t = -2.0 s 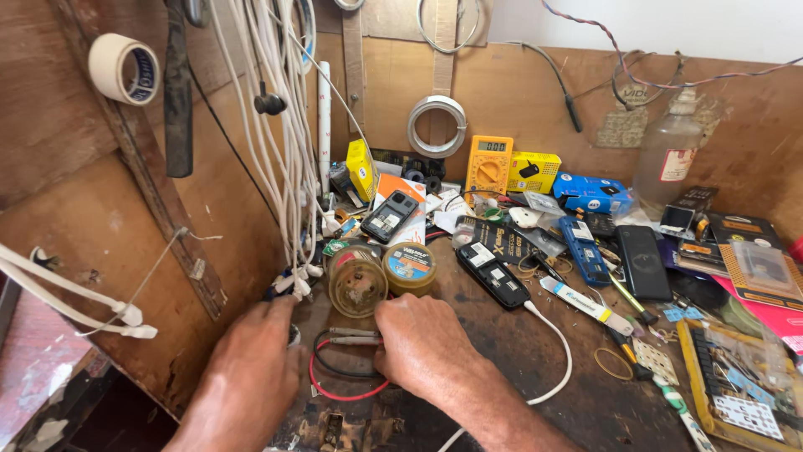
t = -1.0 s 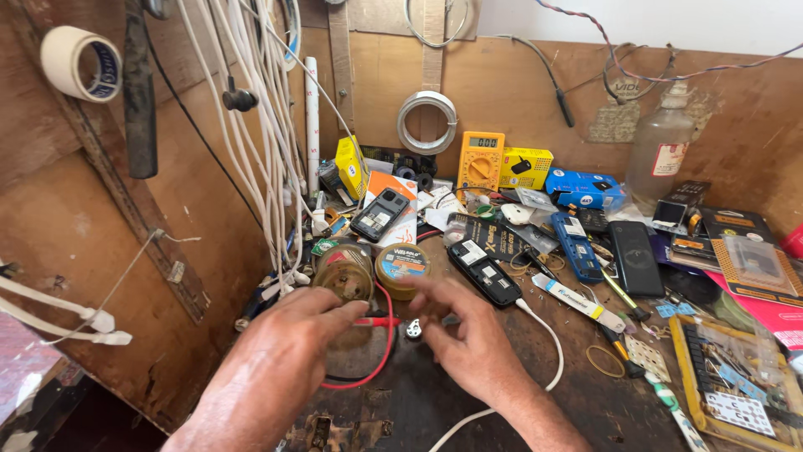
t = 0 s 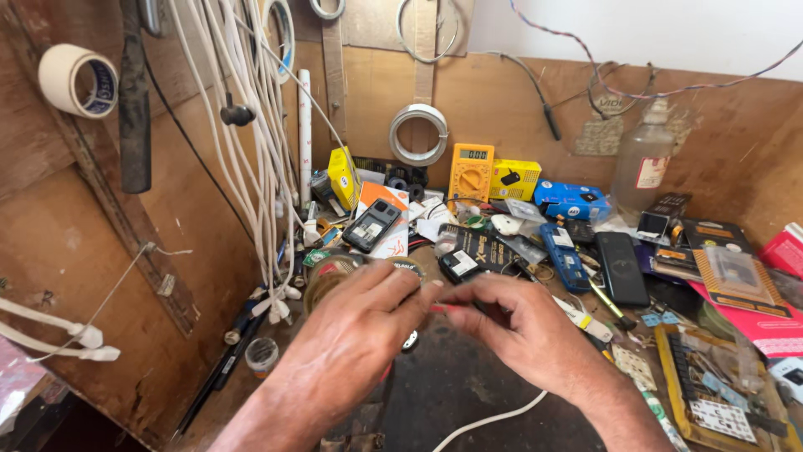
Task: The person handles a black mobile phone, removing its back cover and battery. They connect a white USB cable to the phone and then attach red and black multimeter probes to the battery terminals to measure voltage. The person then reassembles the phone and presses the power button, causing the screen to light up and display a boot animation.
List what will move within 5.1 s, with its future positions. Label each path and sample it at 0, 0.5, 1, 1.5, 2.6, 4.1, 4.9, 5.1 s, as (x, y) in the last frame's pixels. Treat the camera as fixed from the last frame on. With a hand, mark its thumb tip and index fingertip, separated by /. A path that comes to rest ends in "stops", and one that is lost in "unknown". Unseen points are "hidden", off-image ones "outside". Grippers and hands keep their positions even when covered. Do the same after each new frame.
black keypad mobile phone: (464, 270) (481, 273) (491, 274) (477, 291) (481, 302) stops
red multimeter probe with lead: (439, 308) (468, 266) (429, 252) (423, 240) (509, 250) (460, 261) (533, 275) (531, 277)
black multimeter probe with lead: (397, 271) (457, 253) (439, 250) (433, 239) (460, 254) (466, 265) (449, 264) (452, 270)
left hand: (409, 332)/(431, 288) (466, 316)/(444, 282) (455, 266)/(460, 264) (448, 254)/(450, 248) (476, 278)/(465, 268) (479, 267)/(467, 257) (463, 270)/(448, 272) (460, 289)/(451, 293)
right hand: (451, 319)/(444, 301) (474, 293)/(478, 286) (497, 292)/(512, 269) (474, 315)/(507, 296) (502, 277)/(499, 270) (493, 286)/(488, 269) (546, 250)/(537, 256) (529, 264)/(531, 271)

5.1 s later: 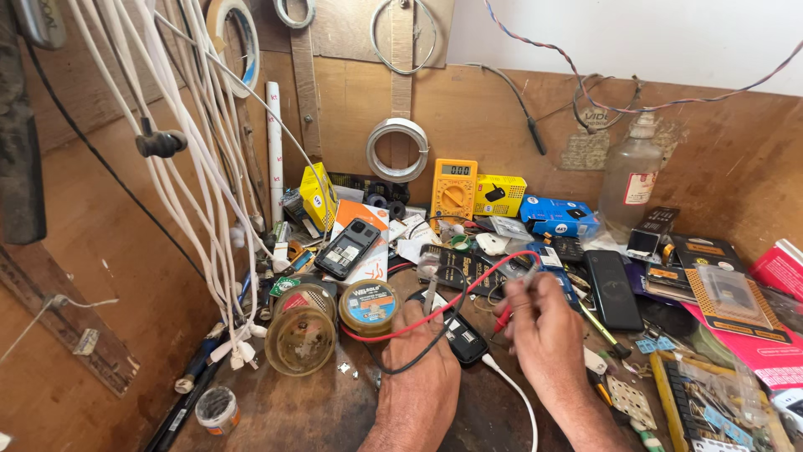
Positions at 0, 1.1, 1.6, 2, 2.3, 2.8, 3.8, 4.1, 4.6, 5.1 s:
black keypad mobile phone: (459, 335) (462, 323) (465, 313) (466, 320) stops
black multimeter probe with lead: (429, 298) (446, 280) (435, 287) stops
left hand: (438, 318)/(428, 322) (450, 296)/(456, 280) (452, 299)/(444, 287) (454, 303)/(447, 292) (455, 305)/(445, 297) (456, 304)/(443, 302) (458, 311)/(443, 304) (457, 312)/(445, 309) (452, 303)/(444, 300) (455, 306)/(441, 309)
right hand: (512, 288)/(514, 294) (487, 306)/(480, 311) (501, 309)/(495, 299) (496, 311)/(492, 306) stops

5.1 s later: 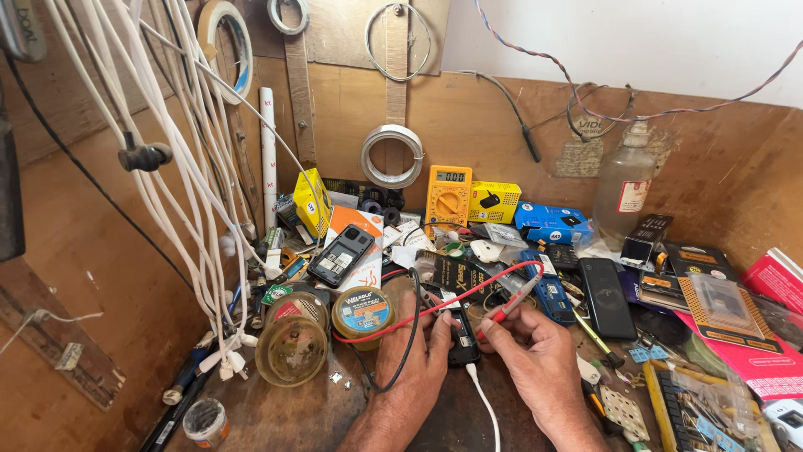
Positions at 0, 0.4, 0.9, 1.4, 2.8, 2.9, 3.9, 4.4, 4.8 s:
black keypad mobile phone: (459, 334) (459, 334) (459, 334) (459, 334) (453, 325) (457, 324) (473, 292) (460, 314) (473, 324)
white USB cable: (489, 411) (489, 411) (489, 411) (489, 411) (489, 411) (489, 411) (510, 399) (497, 388) (492, 398)
red multimeter probe with lead: (512, 303) (510, 304) (510, 304) (510, 305) (351, 235) (344, 236) (389, 279) stops
black multimeter probe with lead: (428, 299) (427, 299) (428, 298) (427, 298) (366, 240) (360, 243) (404, 285) stops
left hand: (446, 316)/(432, 319) (445, 315)/(434, 311) (446, 314)/(434, 315) (447, 314)/(425, 305) (392, 244)/(384, 257) (398, 251)/(398, 258) (469, 298)/(466, 284) (446, 299)/(461, 293) (464, 314)/(455, 292)
right hand: (489, 324)/(484, 320) (486, 326)/(482, 320) (486, 325)/(483, 321) (486, 327)/(483, 322) (432, 355)/(479, 325) (444, 353)/(482, 328) (477, 332)/(486, 322) (503, 309)/(502, 311) (655, 286)/(731, 278)

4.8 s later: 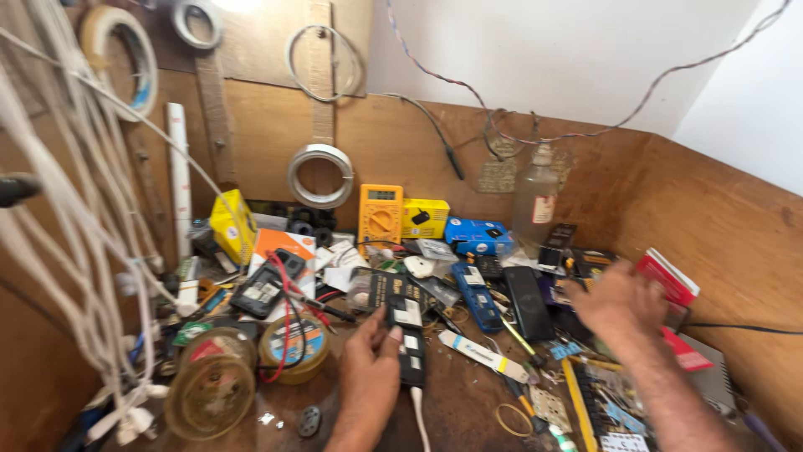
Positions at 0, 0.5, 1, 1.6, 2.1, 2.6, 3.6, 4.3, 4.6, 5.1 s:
white USB cable: (420, 423) (432, 442) stops
orange and black battery blister pack: (596, 266) (602, 282) (635, 280) (484, 349) (463, 391) (450, 391) (440, 368) (551, 297) (541, 311) (541, 311)
black phone battery: (614, 293) (611, 289) (630, 282) (469, 325) (453, 328) (480, 310) (483, 313) (600, 297) (555, 305) (512, 302)
clear plastic battery sleeve: hidden hidden hidden hidden hidden (478, 302) (478, 306) (594, 292) (555, 296) (509, 300)
left hand: (398, 332)/(389, 310) (377, 339)/(374, 315) (377, 333)/(377, 310) (427, 289)/(486, 300) (414, 315)/(463, 330) (439, 324)/(478, 364) (438, 339)/(456, 339) (554, 294)/(504, 266) (536, 306)/(533, 297) (503, 318)/(498, 258)
right hand: (566, 288)/(623, 275) (591, 302)/(634, 297) (620, 293)/(668, 288) (478, 346)/(488, 323) (446, 358)/(471, 298) (485, 313)/(500, 286) (485, 322)/(477, 309) (629, 299)/(627, 293) (583, 299)/(568, 300) (521, 311)/(521, 287)

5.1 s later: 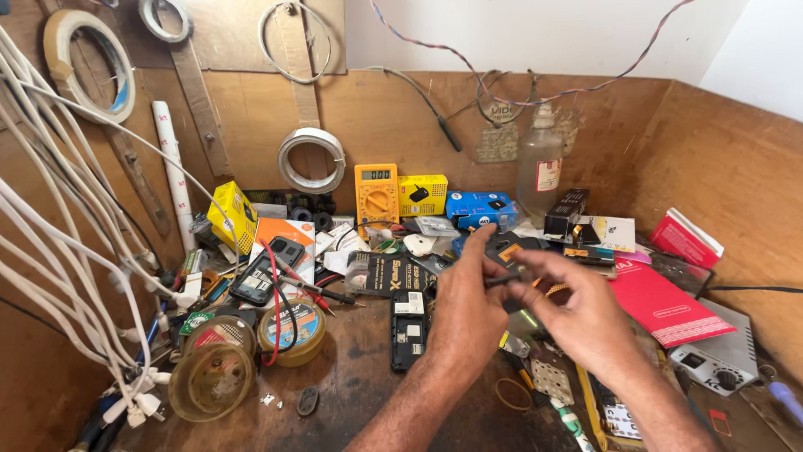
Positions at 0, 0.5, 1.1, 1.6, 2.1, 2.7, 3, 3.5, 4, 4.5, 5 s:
black keypad mobile phone: (409, 330) (409, 330) (409, 330) (414, 334) (382, 284) (387, 310) (388, 311) (384, 313) (382, 314) (364, 304) (363, 309)
white USB cable: (407, 441) (407, 441) (407, 441) (407, 441) (407, 441) (370, 407) (365, 409) (360, 414) (356, 417) (344, 430) (366, 426)
black phone battery: (504, 279) (513, 299) (487, 306) (490, 297) (486, 298) (433, 295) (407, 321) (401, 324) (395, 328) (381, 317) hidden
clear plastic battery sleeve: (508, 276) (515, 290) (573, 284) stops
left hand: (500, 294)/(492, 233) (481, 273)/(517, 282) (483, 311)/(476, 296) (427, 297)/(396, 284) (412, 327)/(386, 303) (373, 286)/(399, 278) (378, 288)/(403, 278) (376, 288)/(402, 277) (374, 289)/(398, 274) (369, 289)/(387, 268) (389, 289)/(386, 276)
right hand: (520, 287)/(519, 261) (538, 265)/(534, 265) (587, 266)/(619, 249) (510, 291)/(503, 291) (502, 296)/(492, 296) (448, 290)/(445, 276) (420, 312)/(421, 297) (412, 315)/(412, 302) (404, 316)/(402, 298) (377, 347)/(386, 304) (391, 344)/(408, 326)

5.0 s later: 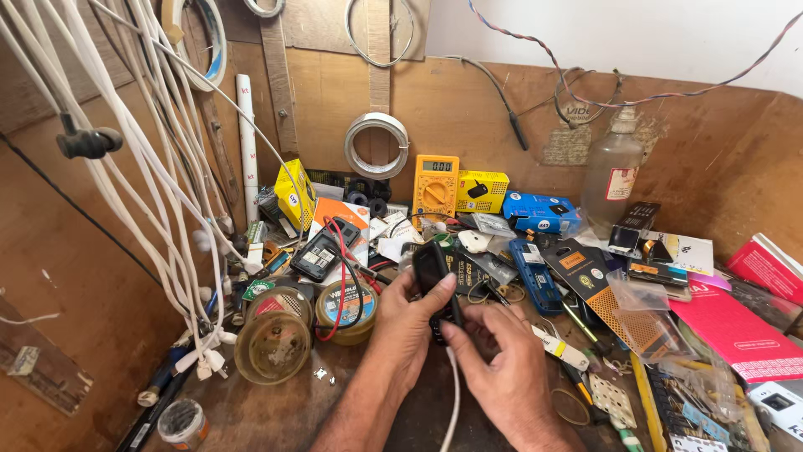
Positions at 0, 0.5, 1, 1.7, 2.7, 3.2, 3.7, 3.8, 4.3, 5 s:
white USB cable: (455, 399) (466, 398) (470, 406) (465, 414) (469, 417) (467, 417) (472, 411) (471, 411) (466, 401) (471, 411)
left hand: (449, 278)/(445, 266) (453, 312)/(442, 268) (470, 339)/(406, 243) (465, 346)/(412, 245) (468, 351)/(426, 243) (467, 350)/(423, 244) (459, 326)/(418, 249) (455, 324)/(416, 250) (447, 308)/(396, 242) (450, 307)/(395, 248)
right hand: (447, 333)/(464, 318) (475, 320)/(470, 306) (477, 318)/(470, 303) (473, 320)/(467, 309) (470, 319)/(465, 316) (477, 312)/(465, 312) (478, 315)/(471, 301) (479, 313)/(470, 300) (463, 325)/(477, 344) (463, 342)/(467, 341)

